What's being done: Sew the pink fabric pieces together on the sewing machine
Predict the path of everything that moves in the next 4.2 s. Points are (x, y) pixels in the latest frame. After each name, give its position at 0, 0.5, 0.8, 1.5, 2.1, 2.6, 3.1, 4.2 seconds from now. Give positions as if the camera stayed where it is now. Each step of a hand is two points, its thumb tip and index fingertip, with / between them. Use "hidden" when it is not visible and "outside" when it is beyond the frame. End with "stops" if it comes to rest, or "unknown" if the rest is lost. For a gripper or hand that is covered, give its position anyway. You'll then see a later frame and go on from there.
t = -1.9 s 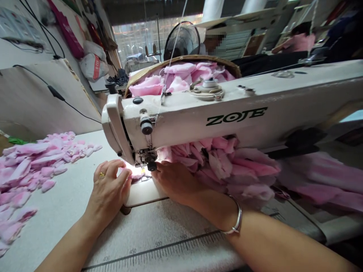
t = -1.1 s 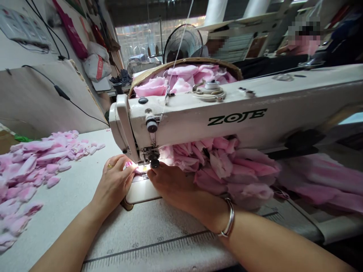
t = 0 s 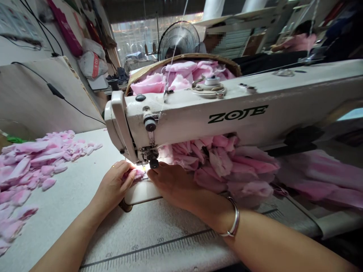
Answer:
pink fabric piece: (136, 174) (139, 174) (140, 174) (142, 174) (137, 170) (134, 168) (139, 169) (134, 166)
left hand: (135, 170)/(136, 174) (140, 179)/(140, 176) (138, 174)/(138, 175) (138, 186)/(148, 175) (137, 186)/(148, 175) (139, 184)/(148, 175) (140, 175)/(142, 175) (140, 183)/(147, 176)
right hand: (162, 178)/(154, 178) (160, 177)/(156, 180) (158, 176)/(156, 179) (165, 181)/(157, 184) (158, 170)/(160, 173) (162, 168)/(160, 172) (163, 168)/(163, 171) (163, 169)/(164, 171)

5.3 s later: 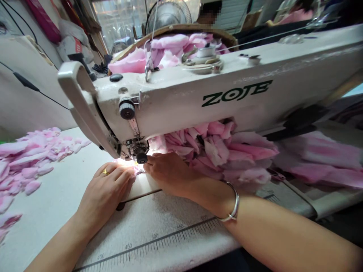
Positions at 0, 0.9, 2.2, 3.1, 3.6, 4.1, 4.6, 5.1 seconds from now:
pink fabric piece: (132, 166) (124, 165) (123, 164) (124, 160) (123, 172) (88, 117) hidden hidden
left hand: (132, 179)/(136, 173) (132, 184)/(141, 174) (136, 178)/(144, 168) (132, 176)/(142, 168) (121, 187)/(127, 178) (90, 124)/(83, 112) (112, 171)/(119, 161) (114, 173)/(120, 162)

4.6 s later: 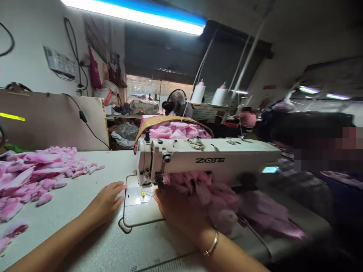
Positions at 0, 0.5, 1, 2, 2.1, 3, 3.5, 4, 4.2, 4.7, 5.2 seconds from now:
pink fabric piece: hidden (182, 191) (187, 196) (157, 246) (161, 239) (149, 258) (141, 231) (134, 223) (136, 222) (133, 224) (132, 217)
metal tweezers: hidden hidden hidden (176, 226) (177, 225) (163, 230) (160, 222) (143, 247) (142, 250) (142, 249) (148, 242)
left hand: (122, 196)/(128, 187) (122, 198)/(127, 190) (124, 200)/(129, 195) (149, 230)/(157, 229) (149, 228)/(154, 231) (150, 235)/(156, 217) (140, 228)/(145, 219) (141, 213)/(139, 213) (144, 207)/(141, 211) (140, 210)/(144, 205) (140, 196)/(142, 191)
right hand: (165, 196)/(160, 197) (180, 202)/(179, 195) (194, 192)/(193, 189) (167, 239)/(168, 236) (167, 228)/(169, 232) (155, 239)/(154, 236) (148, 225)/(152, 222) (152, 246)/(141, 235) (150, 246)/(141, 237) (149, 245)/(138, 232) (155, 244)/(139, 221)

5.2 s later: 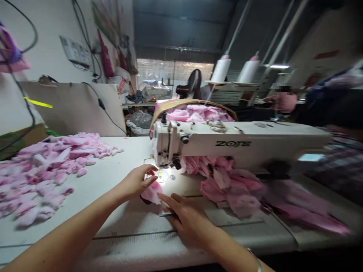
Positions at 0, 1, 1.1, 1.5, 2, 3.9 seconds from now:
pink fabric piece: hidden (75, 143) (72, 142) (108, 172) (149, 210) (154, 229)
metal tweezers: (166, 213) (168, 209) (168, 208) (165, 203) (169, 218) hidden
left hand: (158, 176)/(159, 172) (85, 139)/(83, 136) (81, 137)/(79, 135) (101, 164)/(107, 164) (146, 207)/(145, 198) (156, 226)/(159, 209)

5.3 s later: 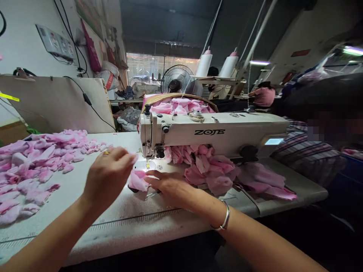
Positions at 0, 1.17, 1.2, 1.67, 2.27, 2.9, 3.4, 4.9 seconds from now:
pink fabric piece: (139, 181) (142, 183) (142, 183) (143, 182) (144, 182) (147, 174) stops
pink fabric piece: (133, 160) (140, 169) (140, 169) (138, 169) (140, 169) (143, 163) (142, 161) (140, 160)
metal tweezers: (152, 193) (152, 184) (153, 184) (154, 185) hidden hidden hidden hidden
left hand: (134, 162)/(135, 160) (145, 182)/(147, 180) (145, 182)/(148, 179) (146, 181)/(150, 180) (143, 184)/(150, 180) (148, 173)/(153, 170) (150, 172)/(154, 170) (149, 177)/(151, 176)
right hand: (161, 187)/(145, 181) (157, 188)/(152, 182) (156, 186)/(152, 180) (162, 178)/(158, 178) (164, 177)/(161, 180) (165, 170)/(160, 171) (167, 172)/(161, 173) unknown

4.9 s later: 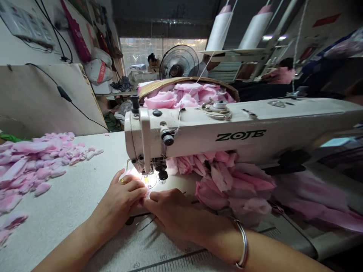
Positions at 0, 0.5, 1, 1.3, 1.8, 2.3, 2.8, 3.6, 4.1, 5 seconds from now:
small pink fabric ear: hidden hidden (86, 154) (88, 152) (113, 180) (144, 193) (145, 196) (144, 199) (136, 187) (153, 185)
metal tweezers: hidden hidden hidden hidden hidden (165, 195) (164, 198) (156, 193) (151, 190) (163, 185)
left hand: (146, 199)/(149, 197) (142, 197)/(147, 194) (90, 155)/(88, 153) (99, 156)/(97, 151) (112, 177)/(119, 175) (147, 193)/(148, 183) (147, 197)/(148, 192) (144, 194)/(142, 194) (137, 185)/(136, 184) (145, 189)/(141, 192)

